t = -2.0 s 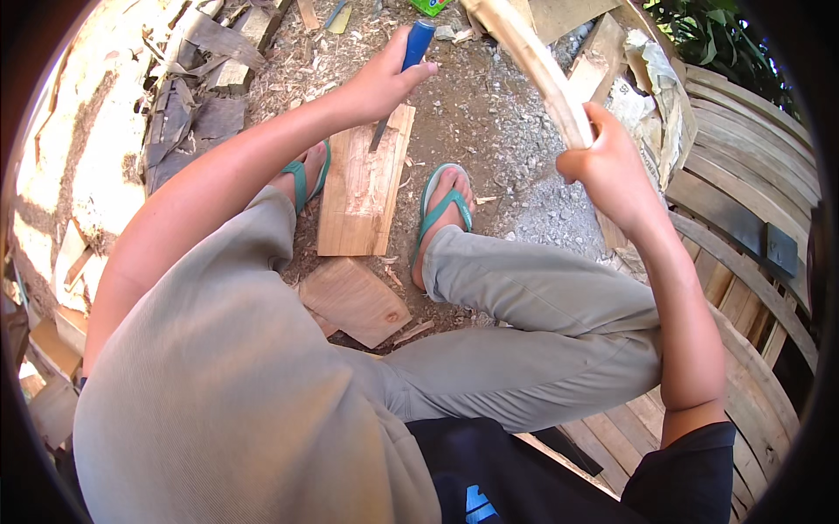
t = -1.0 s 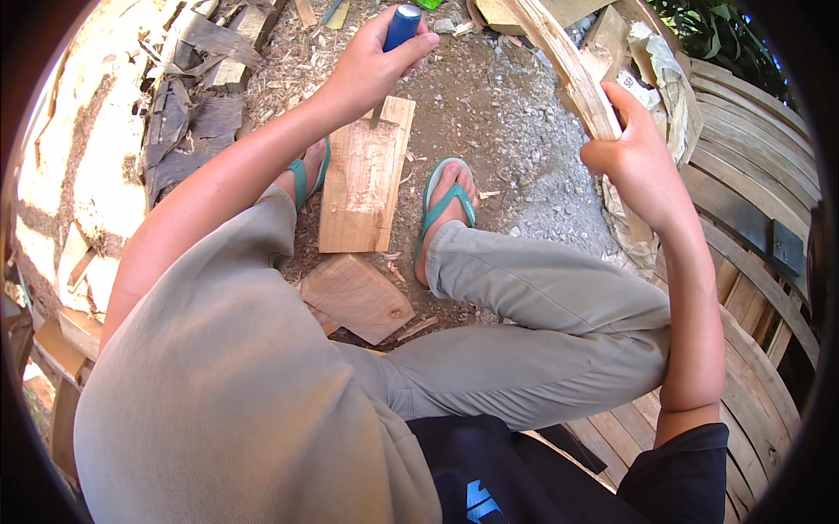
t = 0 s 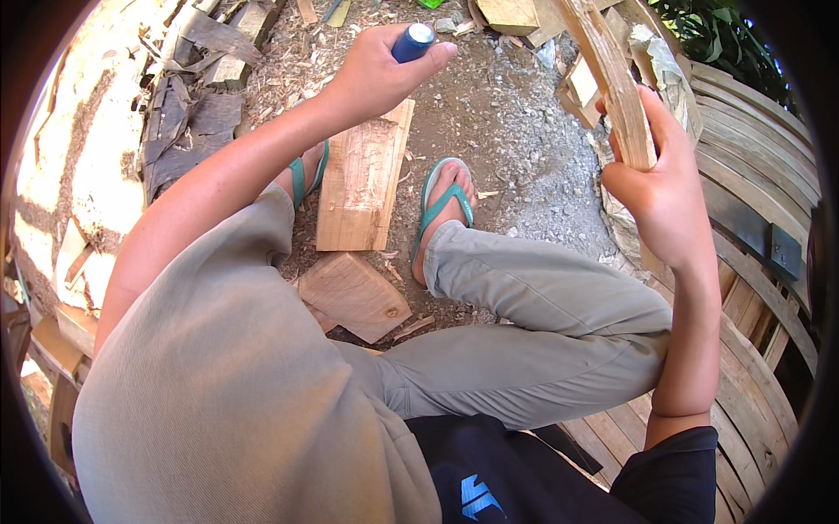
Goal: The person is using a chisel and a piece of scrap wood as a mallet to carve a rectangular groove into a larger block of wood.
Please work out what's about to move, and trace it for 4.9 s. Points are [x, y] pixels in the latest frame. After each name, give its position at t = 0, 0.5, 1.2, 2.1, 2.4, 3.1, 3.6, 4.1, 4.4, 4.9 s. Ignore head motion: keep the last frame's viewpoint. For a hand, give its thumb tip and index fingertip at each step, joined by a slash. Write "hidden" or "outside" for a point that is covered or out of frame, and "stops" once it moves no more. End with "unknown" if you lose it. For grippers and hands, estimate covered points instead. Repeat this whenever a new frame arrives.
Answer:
blue-handled chisel: [400, 63] [404, 62] [410, 62] [396, 60] [398, 55] [392, 64] [377, 41] [406, 80] [404, 78] [360, 50]
long scrap wood stick: [625, 111] [508, 104] [543, 96] [522, 97] [527, 93] [520, 96] [656, 97] [630, 99] [603, 99] [617, 97]
left hand: [452, 54]/[415, 72] [460, 79]/[441, 86] [454, 58]/[427, 73] [444, 40]/[420, 55] [444, 42]/[419, 56] [441, 43]/[417, 57] [424, 14]/[399, 37] [451, 78]/[424, 89] [454, 74]/[429, 86] [406, 22]/[379, 43]
right hand: [616, 167]/[604, 107] [577, 212]/[571, 166] [574, 186]/[577, 141] [563, 181]/[571, 143] [559, 174]/[567, 137] [556, 189]/[558, 152] [638, 137]/[633, 100] [622, 150]/[616, 99] [610, 177]/[605, 102] [619, 166]/[615, 103]

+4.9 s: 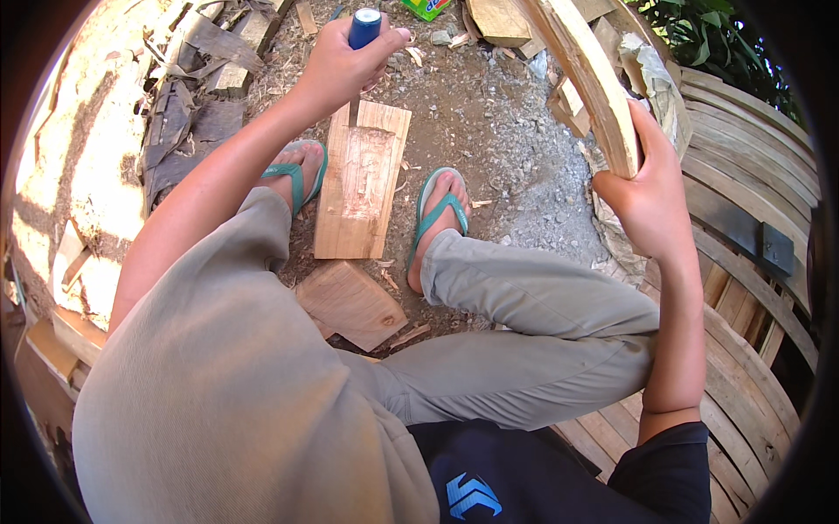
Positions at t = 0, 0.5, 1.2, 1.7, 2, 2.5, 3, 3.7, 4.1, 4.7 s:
blue-handled chisel: [361, 62] [400, 85] [392, 85] [392, 72] [390, 69] [404, 79] [393, 83] [405, 80] [407, 79] [413, 75]
long scrap wood stick: [606, 105] [575, 114] [486, 144] [545, 125] [606, 131] [547, 130] [692, 156] [502, 128] [500, 126] [609, 156]
left hand: [406, 35]/[379, 54] [447, 85]/[417, 93] [445, 86]/[427, 89] [444, 65]/[428, 70] [434, 67]/[407, 75] [447, 77]/[422, 84] [426, 84]/[403, 91] [438, 77]/[416, 83] [438, 81]/[419, 82] [456, 76]/[435, 69]
right hand: [608, 170]/[603, 111] [592, 207]/[585, 143] [505, 262]/[521, 225] [500, 244]/[535, 210] [524, 233]/[557, 197] [530, 248]/[553, 201] [591, 259]/[627, 206] [506, 255]/[531, 210] [499, 263]/[517, 221] [561, 283]/[570, 232]

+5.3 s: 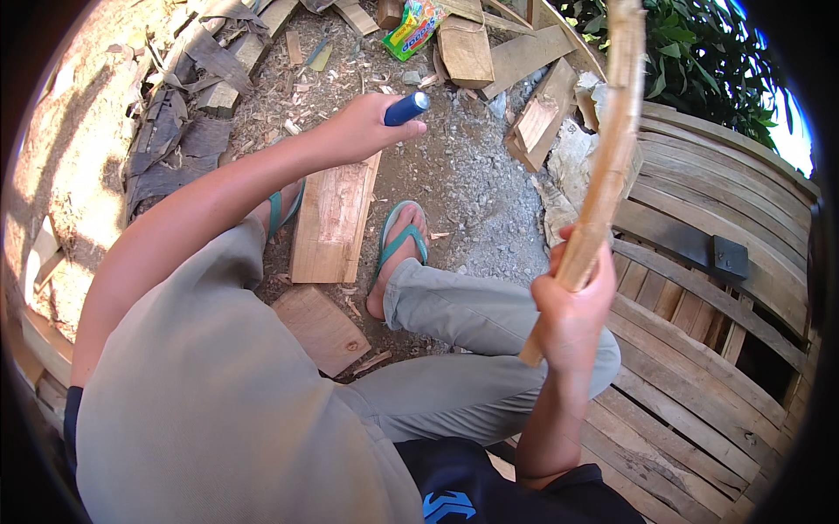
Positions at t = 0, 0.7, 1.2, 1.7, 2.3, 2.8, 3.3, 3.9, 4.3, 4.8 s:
blue-handled chisel: [389, 122] [398, 122] [399, 126] [401, 124] [385, 119] [391, 120] [405, 140] [388, 119] [384, 104] [354, 83]
long scrap wood stick: [610, 170] [673, 292] [530, 171] [468, 175] [521, 185] [635, 222] [679, 193] [569, 156] [527, 156] [573, 158]
left hand: [425, 131]/[402, 133] [425, 128]/[405, 131] [426, 129]/[400, 134] [421, 133]/[407, 129] [411, 130]/[393, 129] [431, 128]/[395, 135] [448, 156]/[410, 156] [435, 126]/[410, 106] [433, 106]/[398, 90] [387, 51]/[358, 57]
right hand: [548, 279]/[568, 229] [590, 274]/[626, 251] [487, 284]/[519, 255] [439, 295]/[464, 257] [481, 294]/[492, 258] [591, 306]/[589, 252] [645, 265]/[651, 197] [573, 223]/[576, 171] [544, 230]/[540, 185] [565, 212]/[563, 167]

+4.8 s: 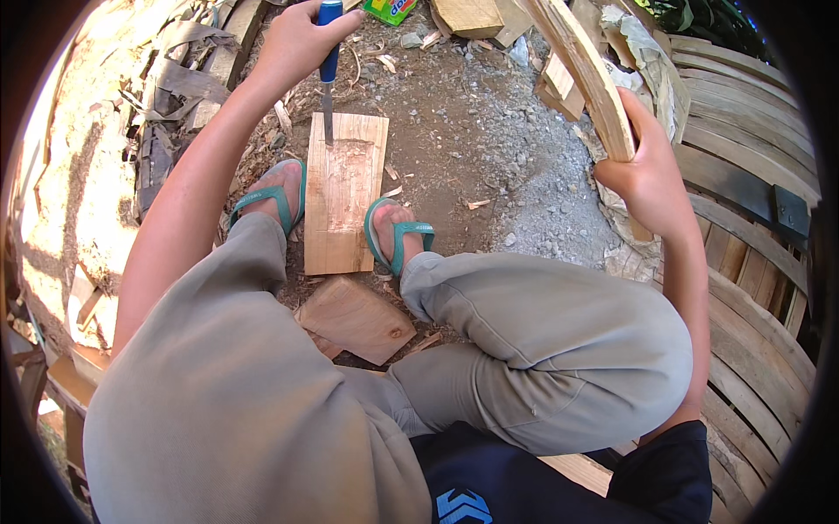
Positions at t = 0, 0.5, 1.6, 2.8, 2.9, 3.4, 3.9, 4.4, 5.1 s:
blue-handled chisel: [329, 64] [338, 66] [348, 69] [347, 72] [349, 71] [358, 67] [362, 69] [352, 73] [348, 65]
long scrap wood stick: [599, 92] [588, 44] [476, 60] [504, 58] [521, 49] [626, 19] [610, 5] [490, 77] [591, 35]
left hand: [351, 21]/[327, 37] [375, 23]/[354, 41] [383, 39]/[362, 59] [380, 39]/[355, 59] [383, 39]/[359, 58] [392, 39]/[368, 55] [396, 39]/[372, 56] [383, 44]/[361, 60] [378, 43]/[360, 57]
right hand: [601, 163]/[590, 105] [593, 88]/[585, 46] [511, 123]/[511, 92] [499, 88]/[498, 74] [516, 85]/[515, 75] outside/[595, 8] outside [523, 85]/[517, 62] [569, 58]/[549, 42]

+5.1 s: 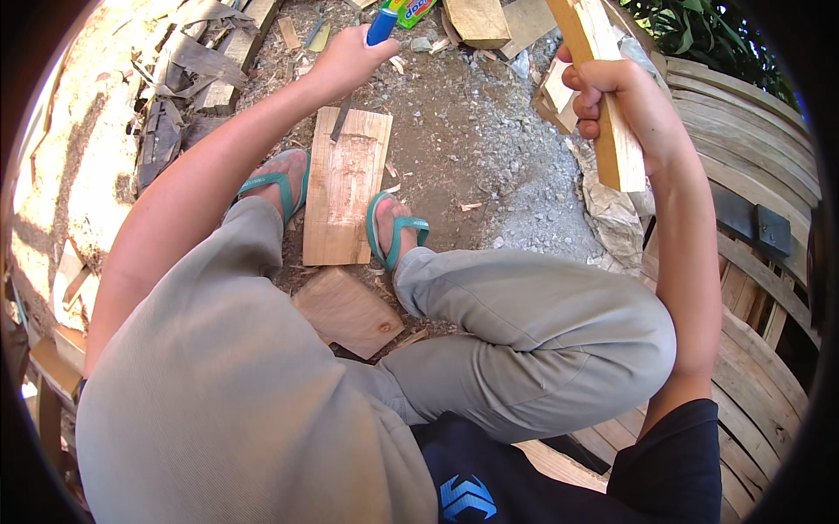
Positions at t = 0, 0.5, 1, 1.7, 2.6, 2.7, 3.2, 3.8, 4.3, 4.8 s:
blue-handled chisel: [364, 63] [366, 83] [341, 67] [372, 66] [361, 64] [367, 68] [358, 66] [345, 64] stops
long scrap wood stick: [600, 63] [572, 63] [580, 62] [580, 58] [557, 51] [511, 80] [570, 50] [604, 54] [594, 49] [531, 60]
left hand: [396, 46]/[376, 57] [409, 72]/[396, 82] [374, 22]/[350, 46] [419, 45]/[401, 43] [400, 34]/[382, 38] [410, 41]/[392, 39] [394, 32]/[376, 41] [382, 26]/[362, 40] [368, 21]/[354, 38] [360, 16]/[352, 26]
right hand: [579, 82]/[561, 64] [555, 87]/[536, 64] [552, 74]/[535, 58] [558, 81]/[536, 50] [535, 75]/[533, 43] [524, 119]/[517, 90] [550, 74]/[550, 53] [574, 27]/[571, 17] outside outside

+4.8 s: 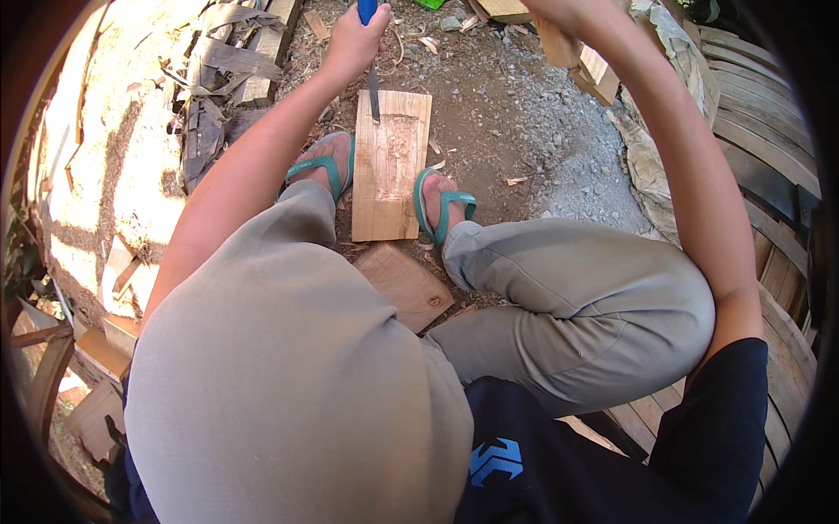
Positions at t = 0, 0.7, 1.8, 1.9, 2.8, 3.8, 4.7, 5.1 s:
blue-handled chisel: [370, 46] [368, 51] [371, 54] [378, 50] [376, 55] [377, 56] [383, 63] [380, 62]
long scrap wood stick: [553, 29] [582, 16] [589, 6] [573, 15] [520, 33] [562, 17] [508, 52] [512, 46]
left hand: [381, 2]/[375, 12] [382, 9]/[375, 29] [389, 19]/[376, 35] [397, 16]/[383, 33] [385, 35]/[367, 52] [396, 34]/[380, 50] [398, 42]/[377, 60] [398, 43]/[378, 61]
right hand: outside outside outside outside [522, 54]/[523, 48] [523, 12]/[531, 9] [517, 33]/[525, 35] [533, 56]/[529, 50]

